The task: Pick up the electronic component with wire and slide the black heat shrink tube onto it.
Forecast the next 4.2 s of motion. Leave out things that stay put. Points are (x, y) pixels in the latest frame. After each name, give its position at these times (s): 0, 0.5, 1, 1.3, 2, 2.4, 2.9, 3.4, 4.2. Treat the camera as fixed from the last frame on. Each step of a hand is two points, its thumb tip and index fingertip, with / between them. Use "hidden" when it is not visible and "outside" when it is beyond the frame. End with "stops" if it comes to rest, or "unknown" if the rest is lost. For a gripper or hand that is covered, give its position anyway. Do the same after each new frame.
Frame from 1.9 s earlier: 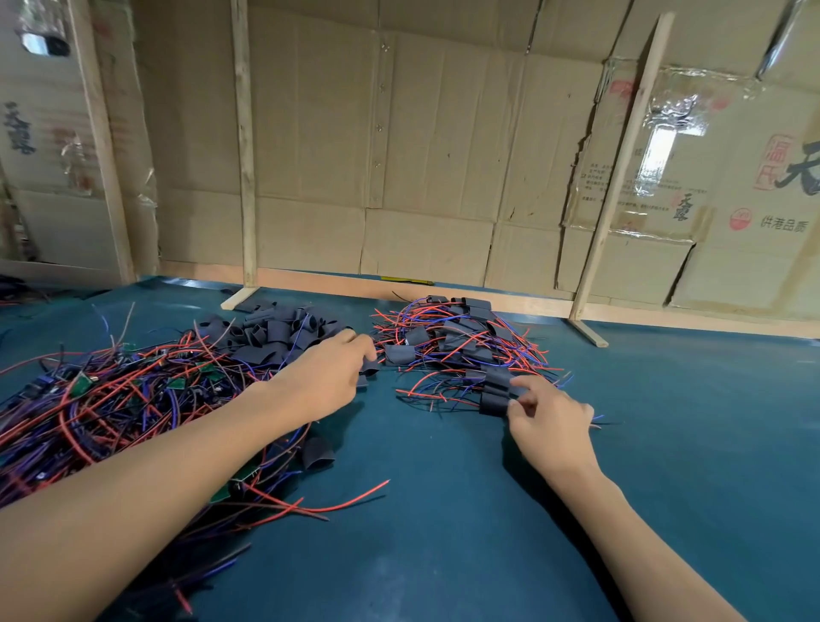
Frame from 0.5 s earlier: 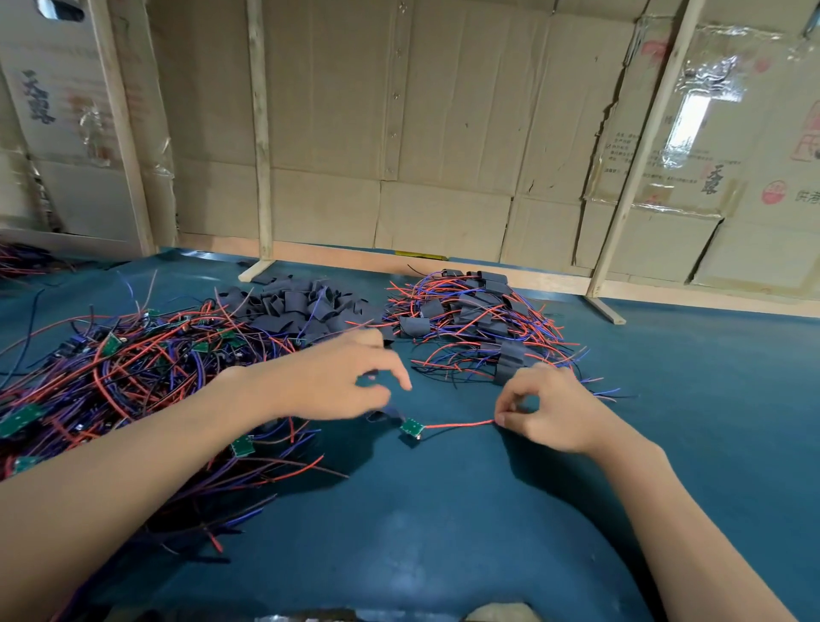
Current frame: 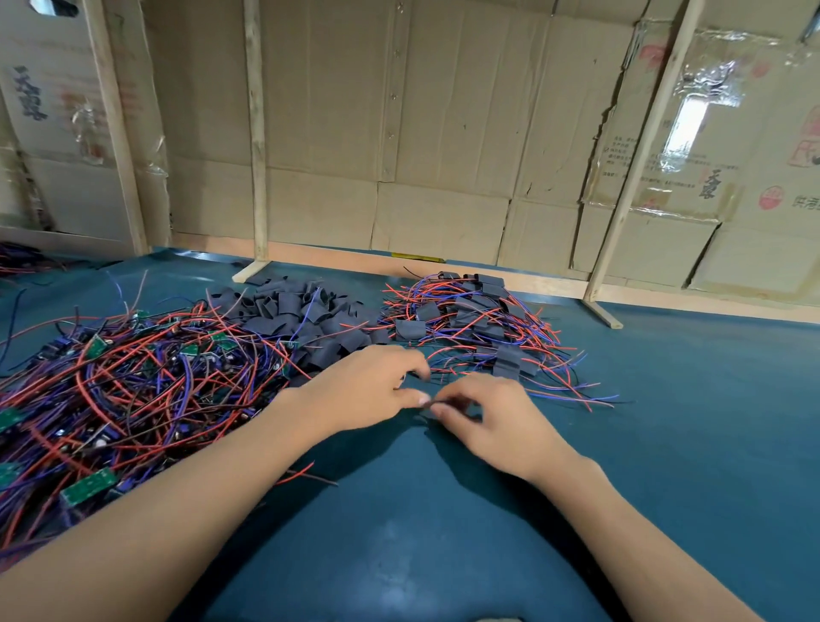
small green circuit board with wires: (433, 407) (524, 326) (563, 316) (579, 323) (569, 331) (540, 330) (493, 357) (477, 367) (467, 371)
black heat shrink tube: (415, 383) (433, 363) (452, 415) (459, 419) (463, 403) (464, 394) (452, 369) (455, 370) (459, 376)
left hand: (428, 391)/(431, 372) (435, 376)/(446, 318) (461, 406)/(452, 407) (461, 424)/(479, 399) (471, 413)/(485, 363) (474, 406)/(486, 356) (461, 381)/(463, 328) (462, 384)/(467, 333) (467, 389)/(468, 343)
right hand: (435, 408)/(434, 407) (536, 324)/(515, 323) (562, 322)/(556, 307) (582, 322)/(571, 318) (574, 325)/(560, 323) (544, 327)/(532, 322) (494, 355)/(486, 343) (487, 362)/(485, 359) (472, 370)/(467, 369)

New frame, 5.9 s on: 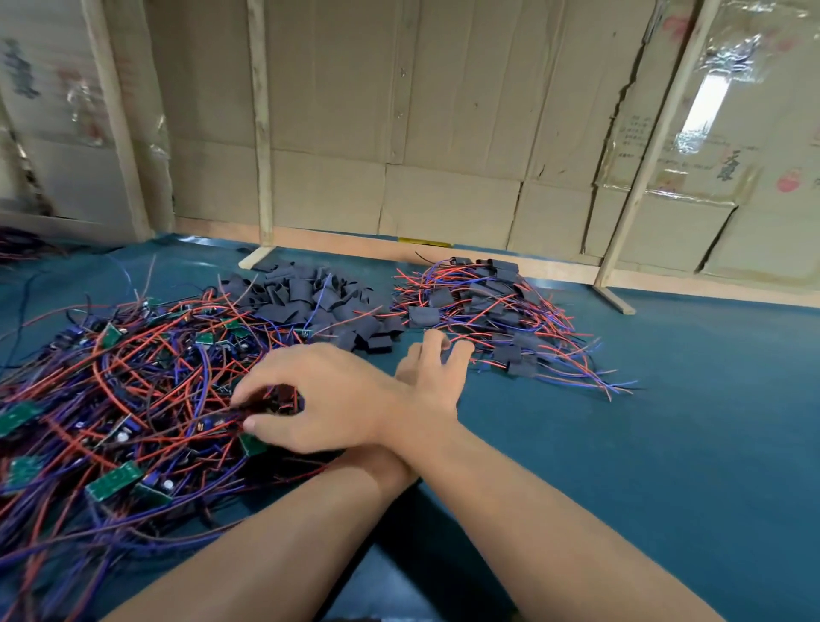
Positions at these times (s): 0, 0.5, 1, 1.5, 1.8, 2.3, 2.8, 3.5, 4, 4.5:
small green circuit board with wires: (252, 444) (329, 398) (396, 359) (453, 326) (481, 306) (559, 272) (561, 278) (500, 302) (472, 321) (468, 327)
black heat shrink tube: hidden hidden hidden (435, 350) (435, 352) (451, 356) (462, 365) (446, 348) (445, 330) (459, 330)
right hand: (283, 403)/(307, 415) (237, 450)/(231, 421) (384, 279)/(373, 268) (468, 330)/(454, 308) (493, 321)/(487, 298) (557, 289)/(568, 267) (558, 294)/(569, 273) (506, 315)/(509, 293) (477, 335)/(481, 311) (472, 338)/(477, 308)

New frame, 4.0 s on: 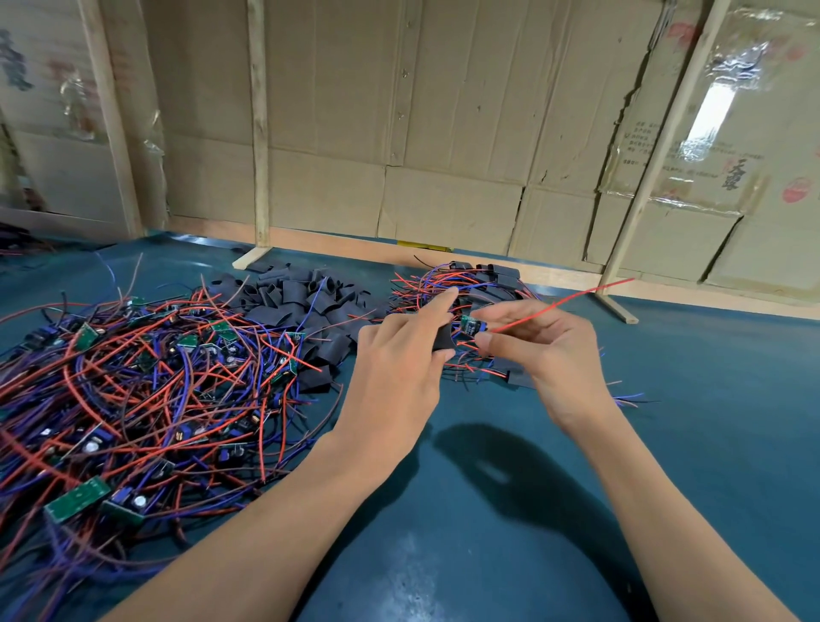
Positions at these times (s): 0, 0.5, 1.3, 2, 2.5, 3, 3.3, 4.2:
black heat shrink tube: (443, 337) (456, 338) (454, 347) (528, 349) hidden hidden hidden hidden
small green circuit board with wires: hidden hidden hidden hidden hidden hidden (345, 267) (345, 289)
black heat shrink tube: hidden hidden hidden hidden hidden (366, 338) (413, 332) (414, 346)
left hand: (445, 352)/(448, 290) (449, 355)/(460, 293) (438, 359)/(469, 290) (333, 366)/(293, 335) (294, 345)/(276, 336) (310, 328)/(298, 312) (341, 281)/(343, 257) (361, 282)/(346, 277)
right hand: (476, 343)/(481, 318) (471, 347)/(477, 314) (464, 346)/(462, 340) (550, 347)/(552, 349) (344, 375)/(330, 314) (377, 345)/(378, 355) (420, 334)/(421, 328) (389, 309)/(381, 296)

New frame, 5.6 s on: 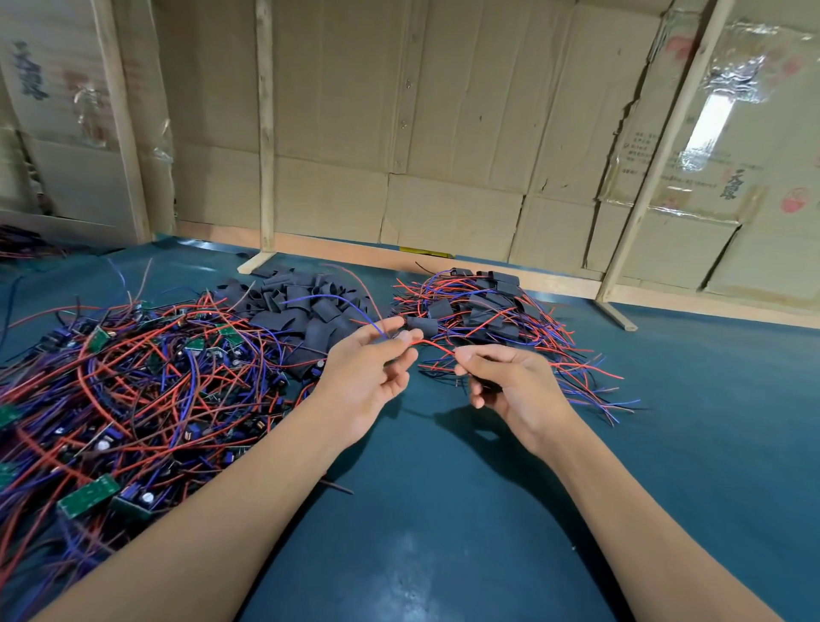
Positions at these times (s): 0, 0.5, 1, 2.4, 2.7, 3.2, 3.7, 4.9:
small green circuit board with wires: (398, 336) (392, 319) (372, 305) (457, 363) stops
black heat shrink tube: (487, 382) (491, 352) (488, 357) (473, 378) stops
left hand: (409, 337)/(406, 322) (406, 328)/(394, 312) (383, 313)/(367, 296) (447, 350)/(463, 340) (444, 353)/(453, 347) (444, 353)/(450, 352) (446, 348)/(446, 355) (451, 361)/(451, 363)
right hand: (457, 359)/(452, 359) (469, 371)/(468, 349) (455, 368)/(466, 370) (444, 380)/(473, 390) (440, 380)/(472, 388) (447, 381)/(470, 387) (445, 380)/(483, 384) (440, 388)/(479, 377)

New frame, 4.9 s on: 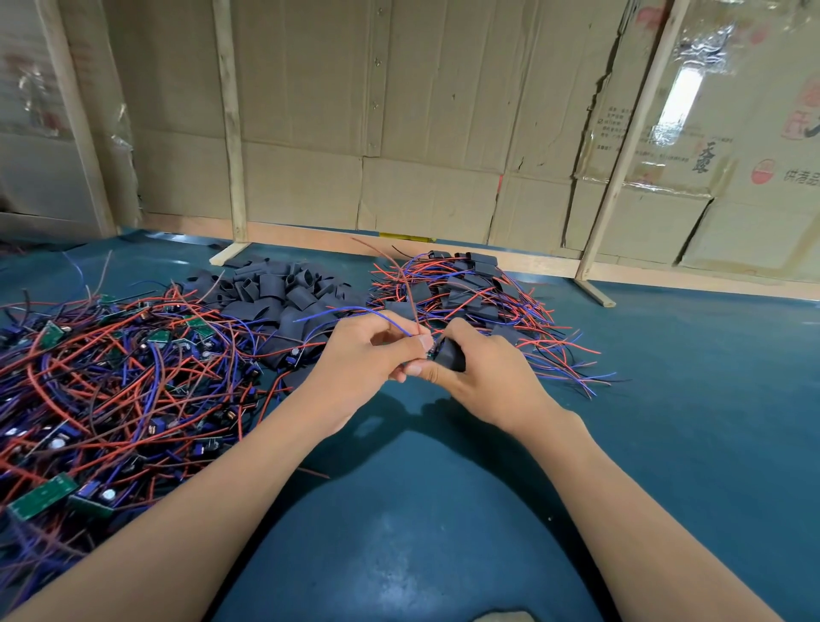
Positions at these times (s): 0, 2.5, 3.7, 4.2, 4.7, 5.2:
small green circuit board with wires: hidden (319, 312) (507, 288) (592, 287) (556, 291) (548, 296)
black heat shrink tube: hidden hidden hidden hidden (385, 377) (411, 380)
left hand: (426, 341)/(426, 343) (436, 388)/(440, 372) (319, 381)/(319, 356) (372, 365)/(341, 350) (400, 375)/(377, 342) (426, 388)/(428, 352)
right hand: (415, 368)/(456, 356) (314, 319)/(315, 305) (487, 279)/(476, 281) (601, 261)/(582, 267) (562, 265)/(542, 273) (552, 270)/(532, 279)

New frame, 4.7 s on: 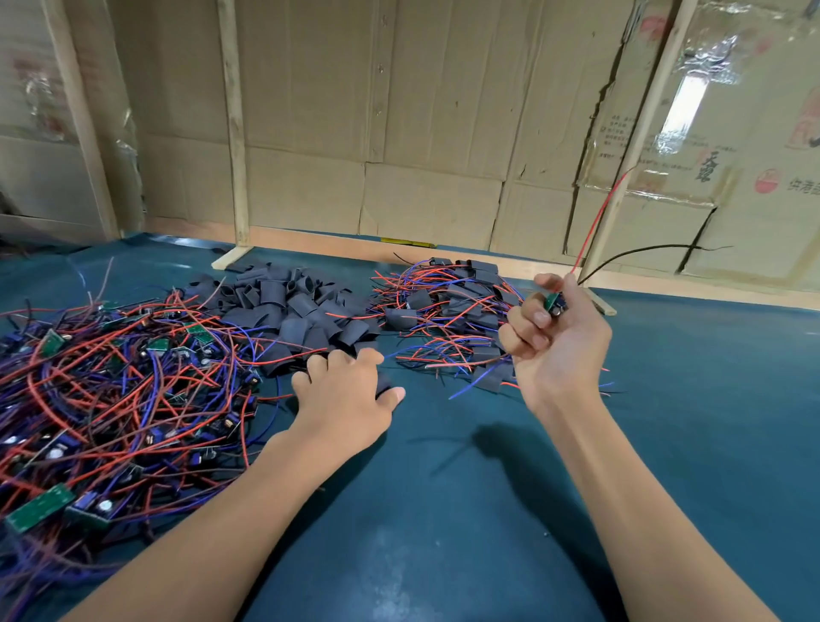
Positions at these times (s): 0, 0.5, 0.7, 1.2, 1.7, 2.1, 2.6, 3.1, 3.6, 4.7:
small green circuit board with wires: (555, 304) (547, 309) (540, 311) (549, 311) (553, 312) (553, 312) (524, 313) (469, 321) (422, 338) (416, 345)
black heat shrink tube: (383, 386) (410, 389) (423, 388) (432, 396) (439, 402) (443, 401) (435, 376) (421, 351) (409, 350) (406, 346)
left hand: (399, 384)/(376, 351) (424, 398)/(427, 361) (436, 401)/(446, 365) (438, 410)/(456, 376) (446, 417)/(461, 379) (448, 417)/(466, 385) (443, 392)/(450, 346) (432, 365)/(430, 319) (419, 363)/(423, 316) (417, 361)/(419, 307)
right hand: (561, 278)/(541, 286) (551, 283)/(530, 291) (541, 283)/(522, 295) (548, 283)/(528, 297) (557, 283)/(534, 294) (556, 277)/(533, 293) (528, 280)/(517, 306) (483, 289)/(449, 300) (434, 325)/(433, 332) (429, 344)/(424, 337)

